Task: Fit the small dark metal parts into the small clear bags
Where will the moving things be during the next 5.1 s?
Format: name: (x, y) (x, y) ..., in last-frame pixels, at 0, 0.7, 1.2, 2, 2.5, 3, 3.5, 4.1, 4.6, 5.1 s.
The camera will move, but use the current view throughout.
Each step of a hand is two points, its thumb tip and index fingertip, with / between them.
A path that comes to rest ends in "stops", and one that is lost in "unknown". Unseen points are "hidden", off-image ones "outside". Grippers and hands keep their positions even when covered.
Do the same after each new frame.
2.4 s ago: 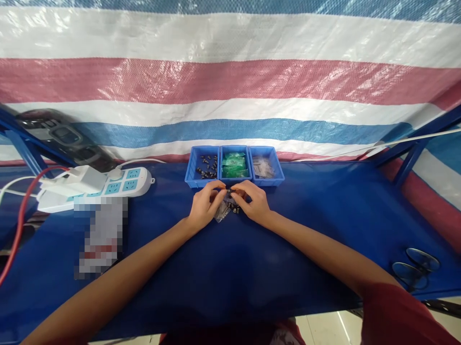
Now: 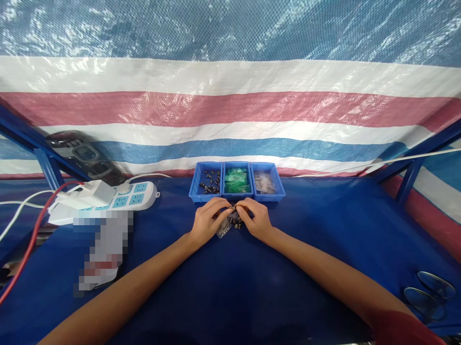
left hand: (230, 211)/(232, 208) (230, 210)/(231, 207) (227, 208)/(230, 203) (231, 210)/(232, 205) (229, 210)/(230, 204) (227, 208)/(227, 217) (230, 211)/(232, 206) (207, 170)/(209, 170) (203, 182)/(207, 182) (203, 183)/(207, 184)

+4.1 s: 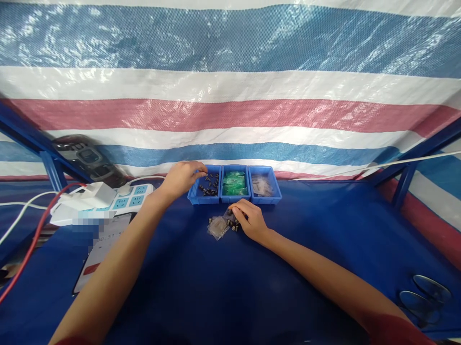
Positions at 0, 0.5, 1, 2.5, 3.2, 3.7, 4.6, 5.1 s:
left hand: (206, 172)/(208, 173) (202, 184)/(206, 185) (202, 186)/(206, 186) (202, 186)/(205, 187) (201, 186)/(205, 187) (201, 187)/(206, 186) (203, 166)/(205, 164) (222, 208)/(224, 206)

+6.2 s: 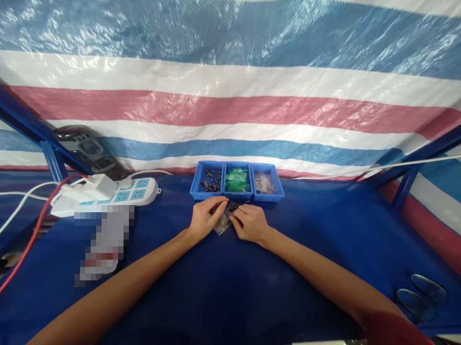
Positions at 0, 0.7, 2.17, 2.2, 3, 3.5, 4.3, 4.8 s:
left hand: (225, 203)/(228, 200) (229, 205)/(233, 199) (226, 205)/(227, 202) (226, 206)/(227, 203) (223, 204)/(227, 200) (222, 204)/(223, 213) (226, 208)/(227, 216) (228, 208)/(231, 204)
right hand: (231, 216)/(235, 219) (240, 205)/(234, 203) (239, 205)/(235, 208) (239, 205)/(234, 208) (239, 206)/(235, 207) (238, 207)/(233, 204) (232, 213)/(230, 208) (236, 209)/(233, 205)

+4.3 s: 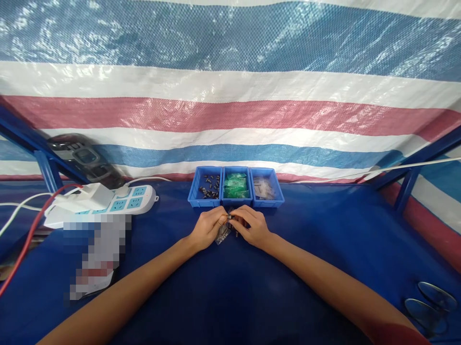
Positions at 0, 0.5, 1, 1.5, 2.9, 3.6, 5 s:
left hand: (226, 216)/(226, 225) (228, 216)/(231, 212) (224, 213)/(228, 209) (226, 216)/(228, 210) (225, 215)/(232, 208) (224, 213)/(228, 208) (224, 214)/(227, 211)

